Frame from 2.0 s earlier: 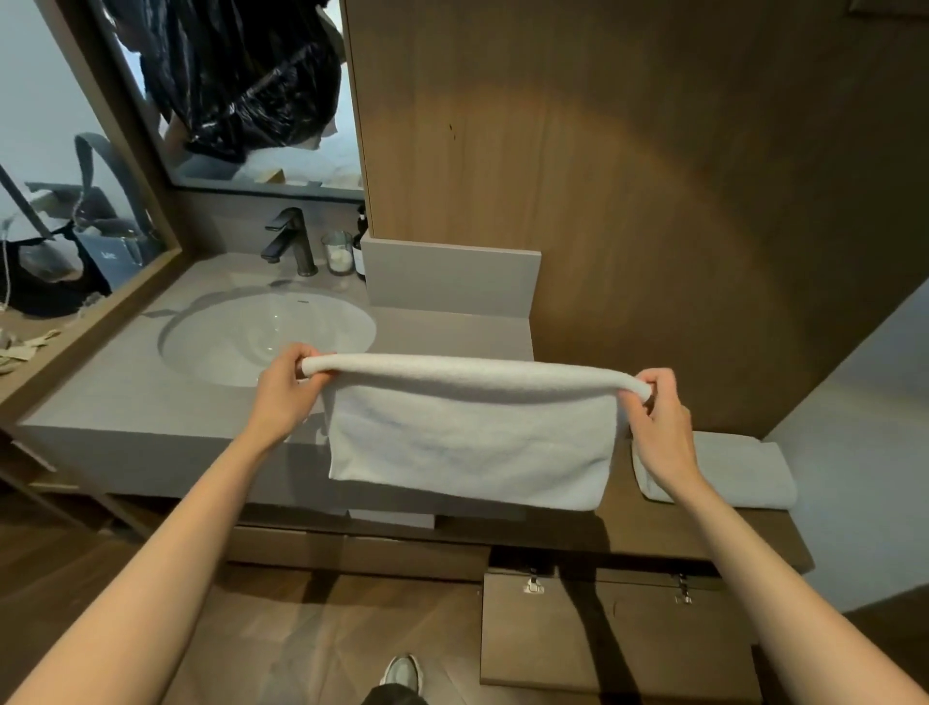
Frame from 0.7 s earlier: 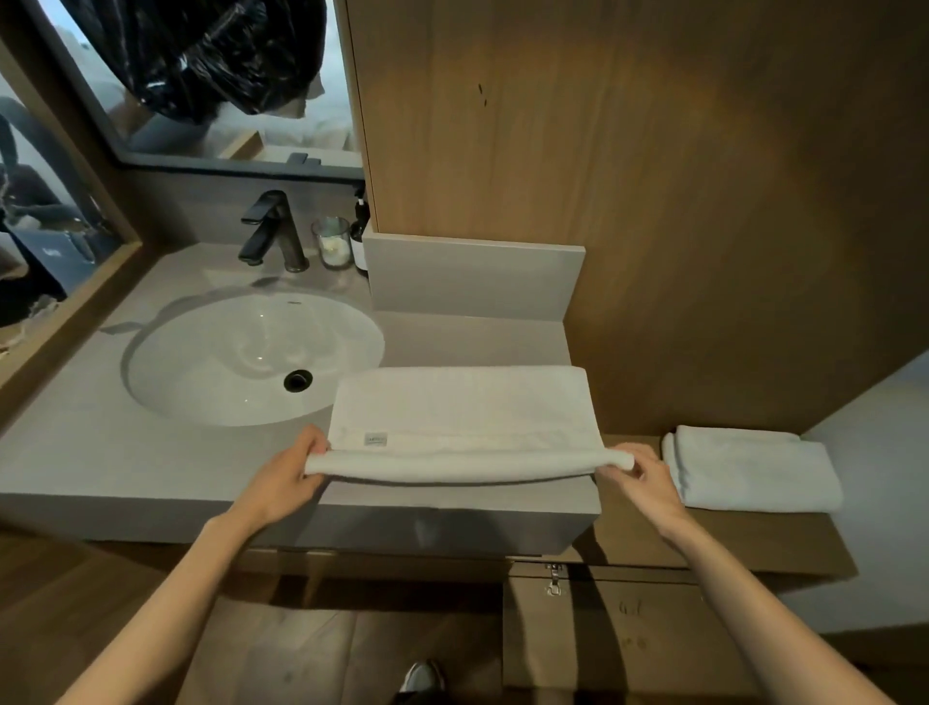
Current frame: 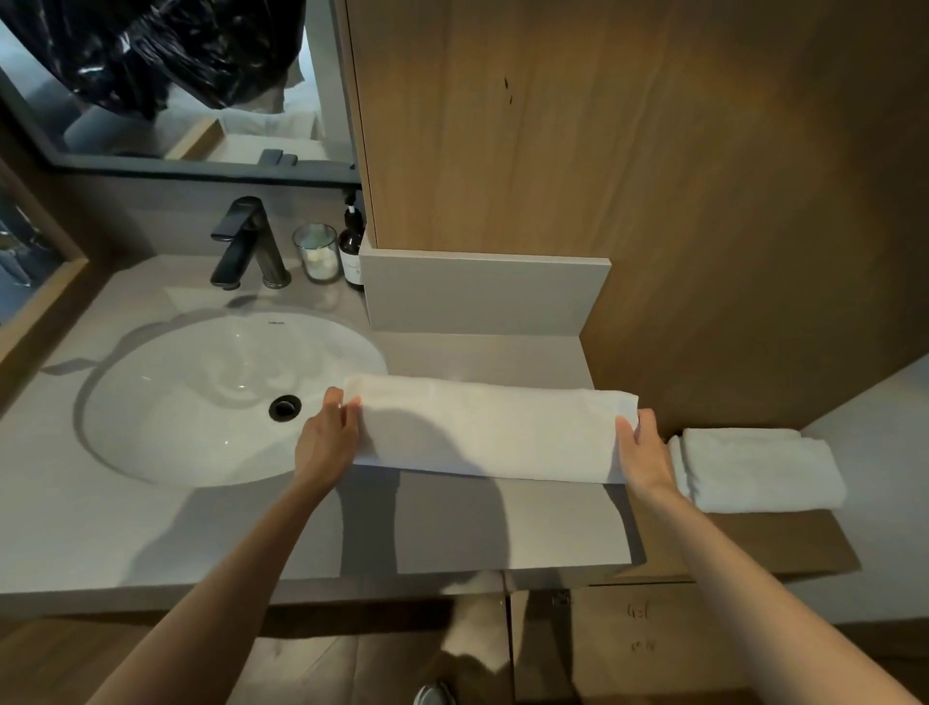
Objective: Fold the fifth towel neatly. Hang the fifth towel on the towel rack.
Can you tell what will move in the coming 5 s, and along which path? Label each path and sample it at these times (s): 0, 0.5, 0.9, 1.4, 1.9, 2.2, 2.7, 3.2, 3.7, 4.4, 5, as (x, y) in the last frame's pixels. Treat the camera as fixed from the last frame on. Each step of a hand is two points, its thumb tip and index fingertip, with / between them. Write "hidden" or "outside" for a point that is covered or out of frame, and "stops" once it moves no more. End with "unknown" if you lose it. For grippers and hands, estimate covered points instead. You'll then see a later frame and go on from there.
white hand towel: (491, 430) (487, 435) (491, 436) (493, 433) (487, 436) (488, 437) (492, 439) (546, 450) (921, 303) hidden hidden
left hand: (351, 400)/(343, 404) (355, 403)/(347, 406) (353, 406)/(345, 422) (463, 409)/(465, 379) (472, 423)/(461, 389) (432, 422)/(412, 388) (437, 425)/(411, 388) (495, 445)/(476, 395) outside/(906, 141) unknown
right hand: (621, 417)/(623, 418) (613, 428)/(624, 428) (617, 423)/(623, 423) (537, 425)/(540, 393) (498, 437)/(499, 405) (545, 438)/(551, 400) (586, 438)/(607, 408) (668, 392)/(671, 362) outside unknown

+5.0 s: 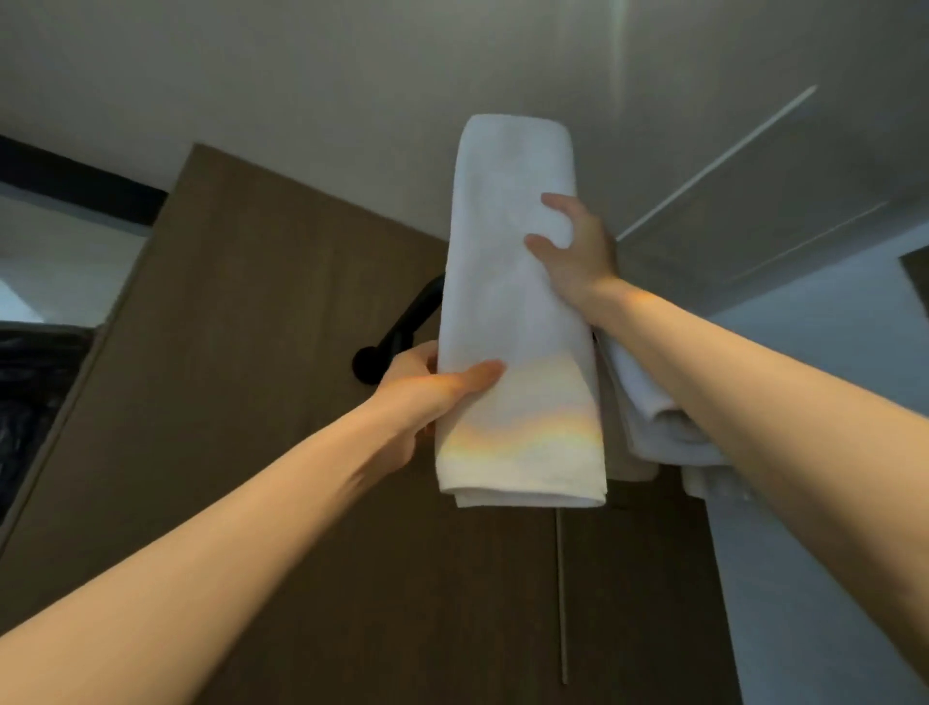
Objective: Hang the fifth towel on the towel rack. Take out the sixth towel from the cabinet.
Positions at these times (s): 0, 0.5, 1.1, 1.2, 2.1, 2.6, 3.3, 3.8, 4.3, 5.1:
white hand towel: (515, 313) (516, 369) (512, 363) (517, 363) (513, 358) (523, 348) (519, 409) hidden hidden hidden
left hand: (508, 369)/(483, 354) (502, 320)/(475, 317) (462, 364)/(409, 334) (466, 373)/(422, 339) (480, 386)/(464, 361) (482, 408)/(496, 393) outside/(445, 643) outside unknown
right hand: (529, 237)/(543, 202) (476, 250)/(480, 266) (442, 259)/(467, 274) (446, 260)/(466, 271) (495, 329)/(496, 276) (516, 393)/(507, 345) outside/(533, 641) outside unknown

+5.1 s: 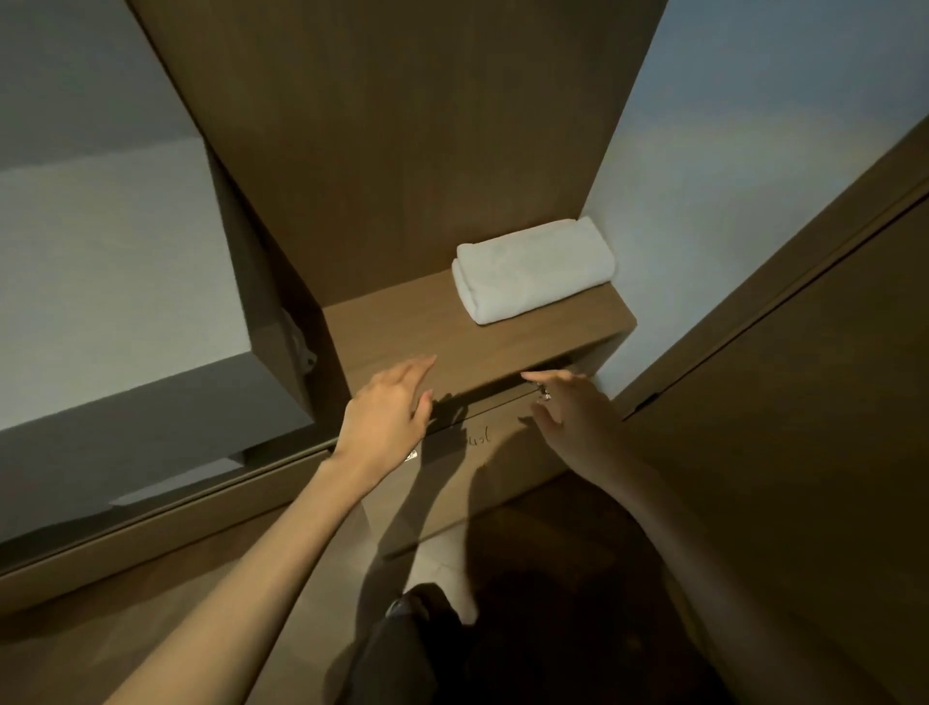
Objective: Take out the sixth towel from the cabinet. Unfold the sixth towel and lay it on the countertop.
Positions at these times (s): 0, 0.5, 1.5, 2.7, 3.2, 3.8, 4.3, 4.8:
white hand towel: hidden (443, 414) (437, 403) (475, 458) (500, 435) (509, 315) outside outside
left hand: (431, 389)/(434, 348) (418, 417)/(415, 392) (413, 410)/(415, 391) (462, 440)/(459, 437) (447, 396)/(443, 393) (328, 105)/(362, 65) unknown
right hand: (531, 403)/(528, 376) (480, 443)/(474, 426) (456, 424)/(454, 424) (504, 436)/(500, 432) (529, 361)/(525, 377) outside/(481, 28) unknown

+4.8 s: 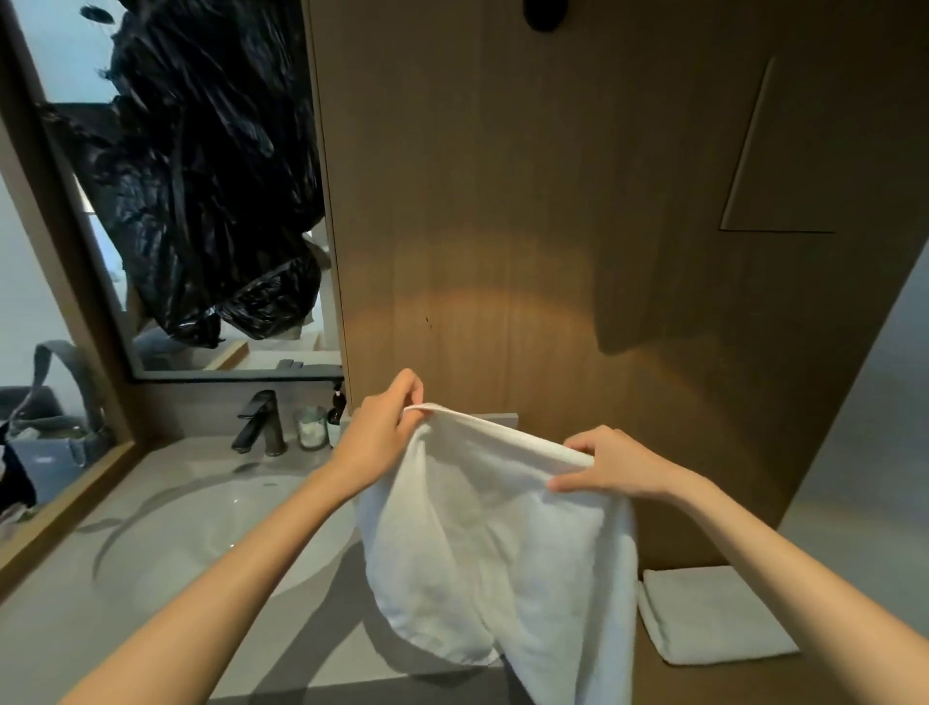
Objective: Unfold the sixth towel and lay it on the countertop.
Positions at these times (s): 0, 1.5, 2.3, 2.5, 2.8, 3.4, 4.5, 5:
white hand towel: (505, 545) (411, 552) (422, 565) (419, 563) (424, 534) (437, 547) (414, 558) (413, 565)
left hand: (423, 405)/(415, 409) (429, 618)/(432, 608) (330, 625)/(289, 604) (325, 607)/(302, 579) (356, 504)/(367, 477) (438, 580)/(441, 547) (347, 569)/(333, 563) (334, 581)/(326, 585)
right hand: (544, 485)/(573, 484) (488, 549)/(487, 561) (435, 599)/(427, 564) (449, 592)/(433, 567) (434, 607)/(412, 589) (541, 577)/(560, 578) (461, 572)/(451, 567) (410, 532)/(417, 520)

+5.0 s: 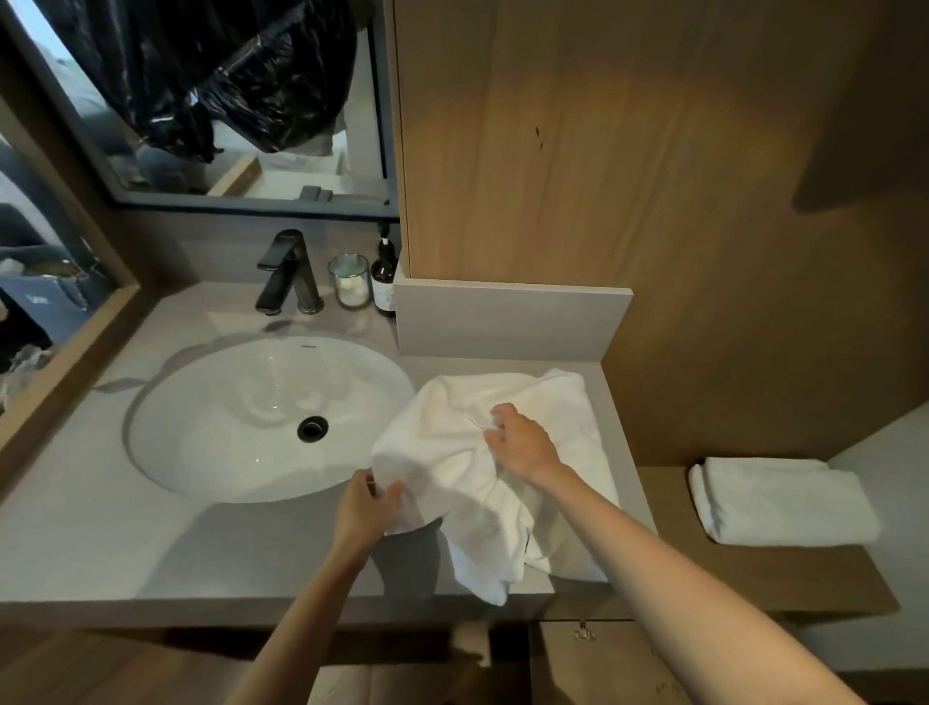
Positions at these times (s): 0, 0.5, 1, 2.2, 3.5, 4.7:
white hand towel: (491, 468) (525, 512) (566, 504) (709, 488) outside (535, 664)
left hand: (399, 481)/(388, 480) (433, 392)/(462, 378) (571, 380)/(580, 387) (575, 406)/(574, 401) (567, 497)/(561, 553) (372, 490)/(352, 502)
right hand: (487, 432)/(493, 413) (533, 378)/(542, 393) (606, 383)/(601, 358) (826, 319)/(805, 306) outside (790, 587)/(778, 558)

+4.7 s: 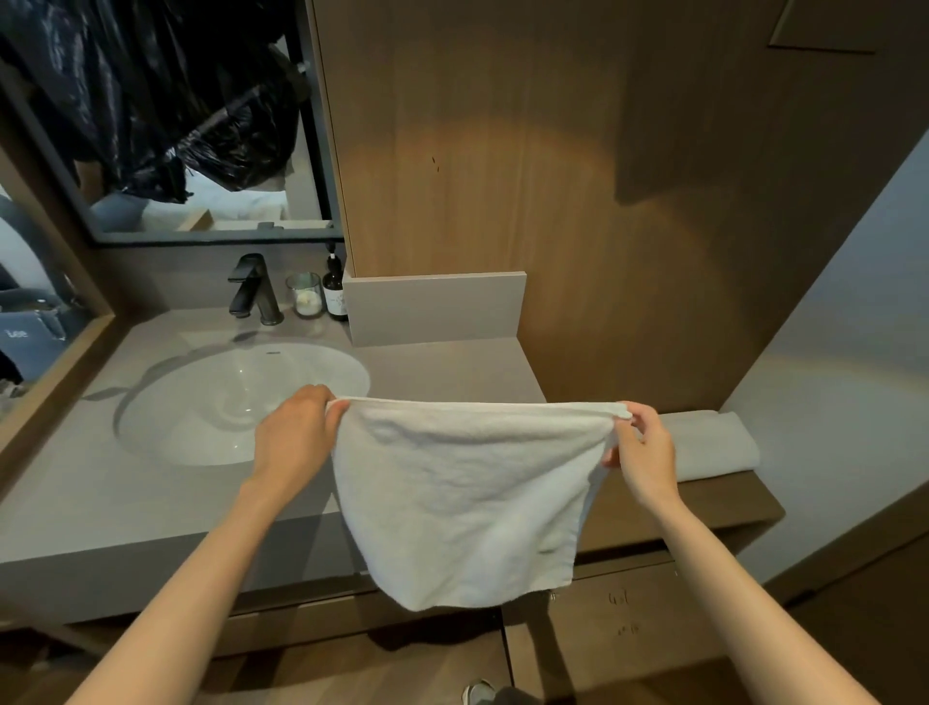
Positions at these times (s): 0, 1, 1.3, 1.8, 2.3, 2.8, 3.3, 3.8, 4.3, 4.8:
white hand towel: (467, 497) (452, 426) (451, 417) (454, 408) (457, 417) (450, 421) (447, 413) (446, 417) (452, 417) (454, 410)
left hand: (340, 395)/(326, 410) (343, 344)/(340, 337) (348, 344)/(341, 344) (442, 372)/(439, 358) (443, 376)/(435, 363) (464, 439)/(463, 415) (463, 438)/(459, 416) (460, 433)/(462, 421) (463, 435)/(461, 421) (533, 416)/(522, 423)
right hand: (623, 419)/(616, 405) (543, 332)/(541, 330) (528, 337)/(528, 333) (470, 384)/(466, 375) (508, 388)/(502, 372) (563, 450)/(567, 439) (552, 443)/(559, 450) (521, 450)/(521, 426) (580, 444)/(584, 470) (563, 463)/(575, 451)

